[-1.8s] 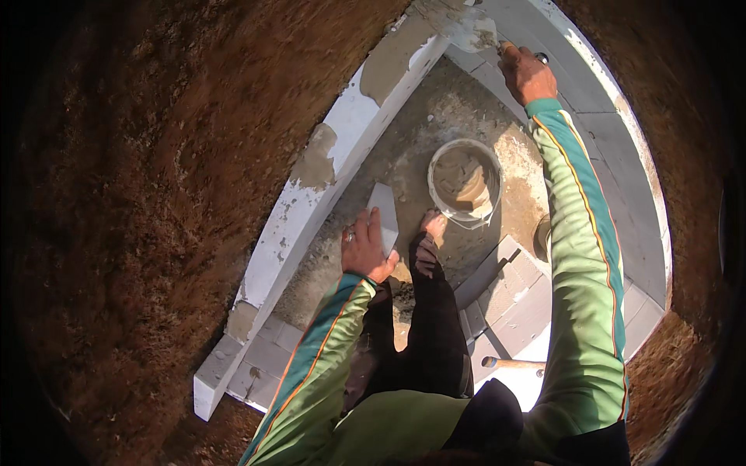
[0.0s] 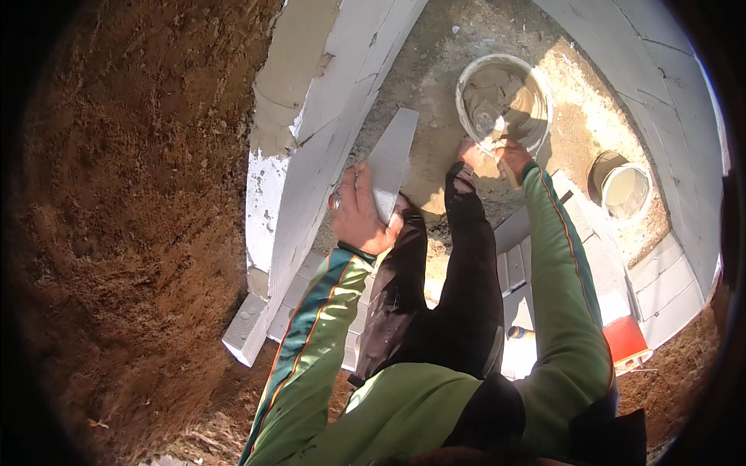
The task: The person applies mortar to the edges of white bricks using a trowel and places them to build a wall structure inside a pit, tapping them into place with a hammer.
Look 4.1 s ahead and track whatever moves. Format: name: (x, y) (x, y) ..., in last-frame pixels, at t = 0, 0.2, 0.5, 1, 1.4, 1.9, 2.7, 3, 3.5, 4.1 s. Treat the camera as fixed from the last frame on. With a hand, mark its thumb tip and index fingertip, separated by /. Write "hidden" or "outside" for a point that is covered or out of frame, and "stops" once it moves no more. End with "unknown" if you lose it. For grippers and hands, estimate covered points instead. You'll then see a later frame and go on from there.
metal trowel with wooden handle: (495, 130) (496, 148) (431, 153) (377, 167) (338, 124) (309, 209) (523, 126) (489, 123) (477, 151) (318, 212)
long white brick: (390, 161) (387, 167) (378, 208) (355, 234) (353, 225) (349, 241) (365, 214) (374, 196) (368, 213) (354, 251)
left hand: (398, 212)/(365, 167) (395, 211)/(359, 163) (391, 246)/(353, 213) (360, 268)/(330, 249) (364, 254)/(334, 232) (362, 264)/(333, 245) (354, 272)/(325, 254) (362, 264)/(329, 245) (365, 264)/(334, 243) (361, 268)/(341, 253)
right hand: (495, 156)/(494, 150) (499, 177)/(498, 169) (454, 200)/(456, 184) (400, 198)/(405, 185) (400, 163)/(391, 138) (336, 251)/(345, 230) (530, 151)/(538, 148) (495, 145)/(496, 138) (491, 184)/(489, 174) (356, 224)/(343, 211)

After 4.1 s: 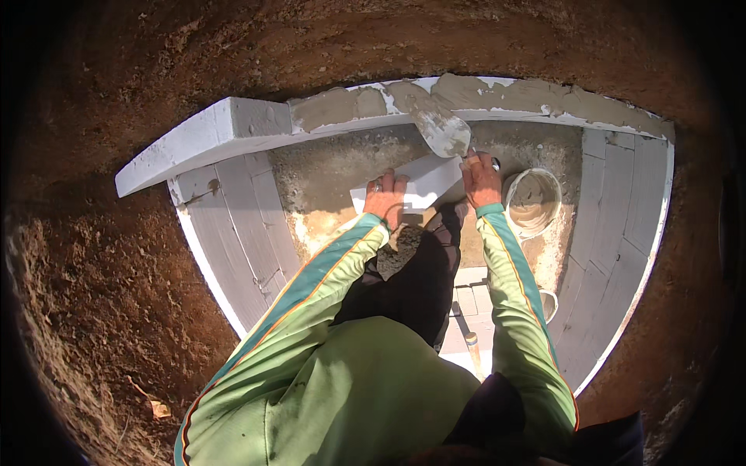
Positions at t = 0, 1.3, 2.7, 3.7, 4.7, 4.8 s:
metal trowel with wooden handle: (446, 134) (531, 148) (509, 224) (520, 211) (260, 181) (276, 189)
long white brick: (417, 184) (419, 181) (437, 178) (454, 173) (413, 177) (411, 176)
left hand: (401, 202)/(403, 175) (404, 196)/(404, 177) (392, 213)/(395, 181) (409, 208)/(413, 172) (393, 197)/(396, 172) (393, 194)/(395, 170)
right hand: (466, 170)/(470, 154) (530, 172)/(522, 174) (505, 244)/(505, 247) (511, 231)/(514, 227) (227, 263)/(253, 217) (252, 274)/(274, 221)

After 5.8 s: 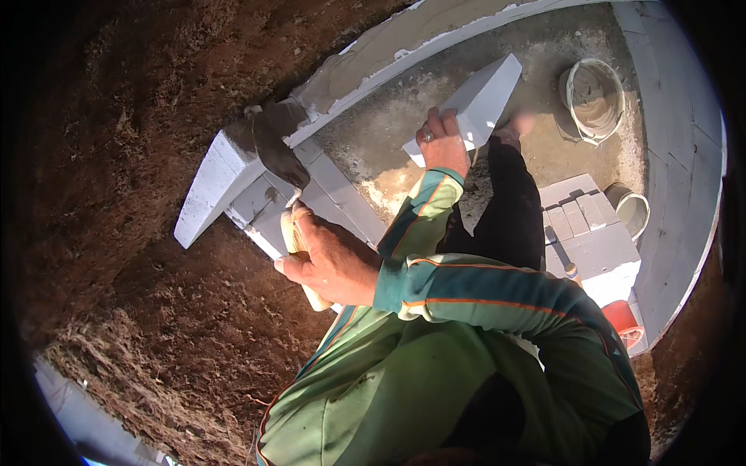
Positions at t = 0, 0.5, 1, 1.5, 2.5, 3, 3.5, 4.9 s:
metal trowel with wooden handle: (286, 172) (557, 123) (591, 115) stops
long white brick: (472, 108) (485, 103) (491, 94) (488, 120) (391, 22) (428, 21) (441, 10) (396, 29)
left hand: (458, 146)/(447, 110) (468, 142)/(449, 104) (448, 143)/(444, 102) (440, 181)/(463, 120) (277, 136)/(252, 67) (281, 130)/(260, 66) (281, 128)/(256, 63) (272, 146)/(233, 108)
right hand: (288, 271)/(299, 224) (565, 183)/(557, 155) (587, 153)/(598, 150) (527, 155)/(534, 107) outside (601, 79)/(620, 49) (624, 312)/(635, 314) unknown

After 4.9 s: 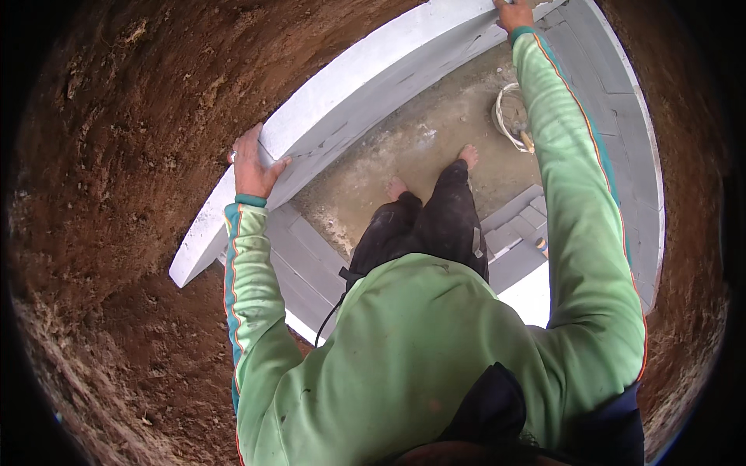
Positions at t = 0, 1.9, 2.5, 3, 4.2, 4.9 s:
long white brick: (373, 76) (416, 42) (430, 49) (523, 2) outside outside
left hand: (285, 163)/(259, 128) (332, 126)/(307, 83) (340, 139)/(316, 94) (463, 52)/(448, 3) (495, 3)/outside (501, 1)/outside
right hand: outside (488, 29)/outside (503, 32)/outside (574, 11)/outside outside outside

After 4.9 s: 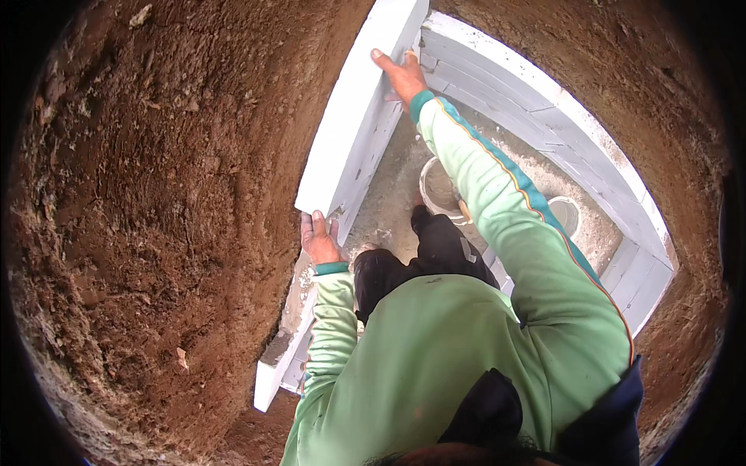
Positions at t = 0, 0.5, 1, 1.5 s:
left hand: (317, 212)/(307, 206) (325, 209)/(316, 200) (329, 193)/(324, 184) (324, 192)/(316, 183)
right hand: (374, 54)/(408, 54) (368, 67)/(403, 55) (380, 48)/(414, 34) (448, 193)/(463, 190)

